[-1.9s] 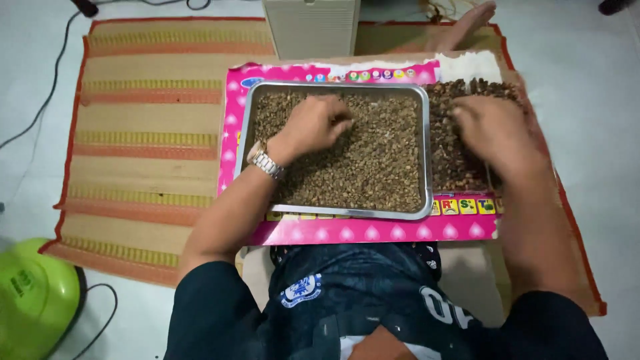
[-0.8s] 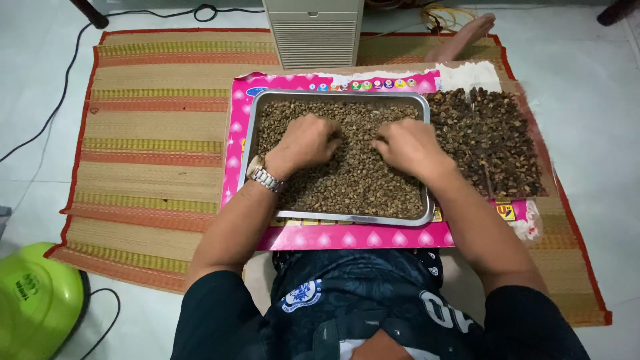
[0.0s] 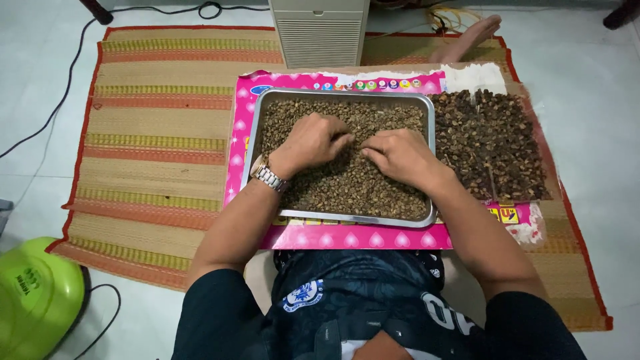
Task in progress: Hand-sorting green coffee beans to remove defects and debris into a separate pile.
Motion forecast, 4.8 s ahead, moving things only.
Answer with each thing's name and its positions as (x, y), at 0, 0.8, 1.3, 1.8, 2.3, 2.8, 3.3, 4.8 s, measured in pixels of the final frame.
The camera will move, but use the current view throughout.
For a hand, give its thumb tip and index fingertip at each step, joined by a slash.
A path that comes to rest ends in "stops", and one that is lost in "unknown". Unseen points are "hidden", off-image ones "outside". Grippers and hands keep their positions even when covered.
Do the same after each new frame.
left hand: (346, 139)/(344, 137) (342, 168)/(339, 163) (343, 149)/(344, 146) (343, 124)/(346, 122) (363, 135)/(359, 132) (363, 138)/(367, 137) (355, 142)/(357, 138) (316, 83)/(358, 102)
right hand: (366, 150)/(369, 151) (377, 165)/(377, 163) (373, 155)/(373, 156) (372, 153)/(368, 149) (369, 144)/(363, 135) (371, 139)/(370, 138) (478, 142)/(481, 138) (374, 149)/(369, 139)

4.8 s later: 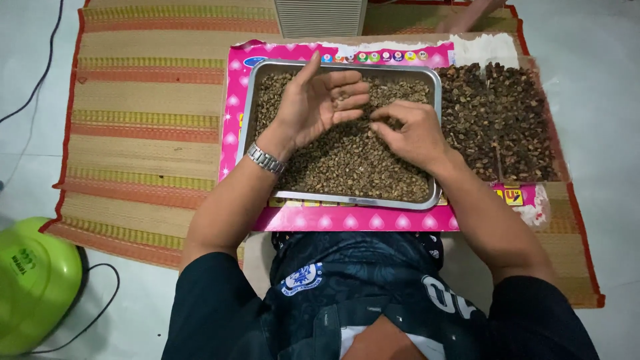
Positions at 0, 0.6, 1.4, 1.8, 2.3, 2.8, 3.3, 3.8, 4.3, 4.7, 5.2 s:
left hand: (316, 52)/(361, 75) (325, 57)/(362, 75) (358, 145)/(355, 135) (346, 122)/(345, 121) (335, 148)/(326, 142) (338, 113)/(337, 107) (346, 129)/(337, 127) (338, 129)/(331, 127) (333, 122)/(330, 123) (348, 129)/(344, 121) (344, 127)/(347, 122)
right hand: (378, 127)/(373, 116) (353, 95)/(352, 95) (472, 113)/(489, 103) (354, 165)/(361, 153) (358, 145)/(364, 143) (361, 132)/(363, 128) (360, 133)/(367, 133) (406, 82)/(396, 92) (501, 75)/(510, 78) (430, 105)/(431, 99) (376, 140)/(372, 131)

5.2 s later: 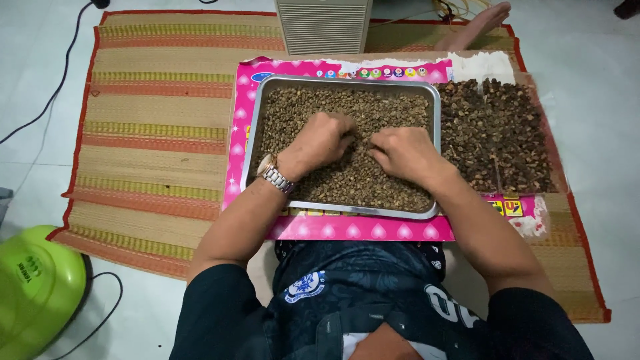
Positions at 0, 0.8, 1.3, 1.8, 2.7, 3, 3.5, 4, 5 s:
left hand: (346, 139)/(349, 134) (347, 160)/(347, 153) (347, 132)/(345, 119) (347, 169)/(344, 159) (306, 70)/(348, 81) (331, 102)/(335, 82) (335, 109)/(339, 99) (338, 114)/(342, 105) (355, 121)/(358, 113)
right hand: (378, 151)/(373, 143) (364, 151)/(368, 144) (367, 160)/(368, 156) (367, 140)/(380, 144) (372, 136)/(369, 128) (417, 107)/(414, 101) (383, 124)/(369, 115) (390, 132)/(402, 130) (368, 130)/(363, 120)

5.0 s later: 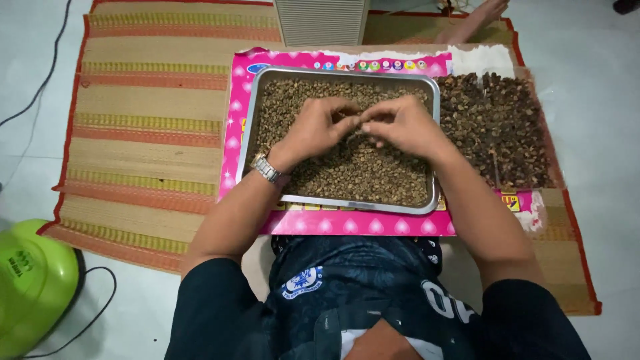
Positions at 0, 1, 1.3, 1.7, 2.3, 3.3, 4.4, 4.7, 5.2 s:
left hand: (357, 121)/(360, 113) (365, 131)/(368, 125) (360, 131)/(363, 129) (355, 135)/(353, 129) (360, 133)/(362, 130) (351, 134)/(351, 133) (353, 157)/(347, 146) (349, 147)/(345, 144) (350, 140)/(348, 139)
right hand: (370, 130)/(365, 119) (378, 126)/(364, 104) (373, 139)/(361, 109) (368, 135)/(359, 121) (443, 112)/(443, 110) (376, 152)/(381, 147) (378, 146)/(383, 147) (373, 153)/(377, 150) (371, 153)/(377, 150)

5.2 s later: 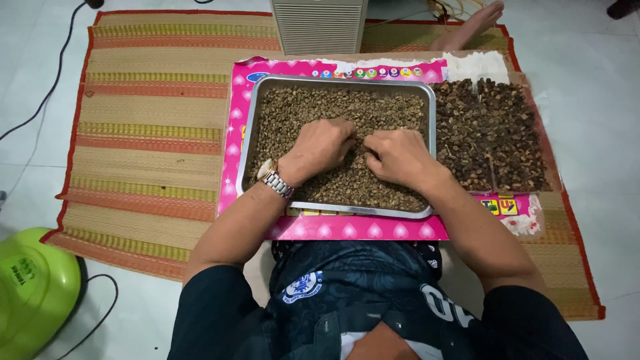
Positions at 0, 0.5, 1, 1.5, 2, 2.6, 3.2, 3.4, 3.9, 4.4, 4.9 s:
right hand: (368, 154)/(374, 151) (367, 150)/(368, 146) (368, 148)/(366, 141) (373, 149)/(374, 148) (484, 114)/(483, 103) (372, 164)/(373, 156) (368, 155)/(371, 151) (367, 155)/(372, 153) (366, 152)/(375, 152) (367, 152)/(371, 152) (473, 123)/(470, 113)

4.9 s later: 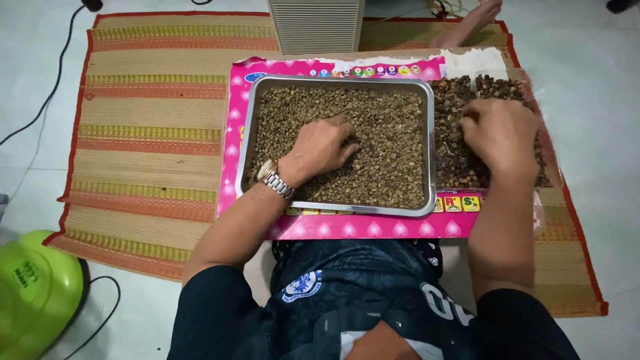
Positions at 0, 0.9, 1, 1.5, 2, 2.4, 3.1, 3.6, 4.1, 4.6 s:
left hand: (349, 146)/(347, 137) (348, 145)/(347, 139) (347, 146)/(346, 139) (347, 149)/(345, 143) (350, 161)/(346, 153) (348, 149)/(345, 147) (353, 134)/(356, 131) (353, 136)/(356, 133) (351, 139)/(351, 136) (351, 143)/(351, 140)
right hand: (472, 123)/(469, 112) (368, 161)/(371, 161) (366, 156)/(368, 157) (368, 153)/(374, 154) (365, 148)/(369, 149) stops

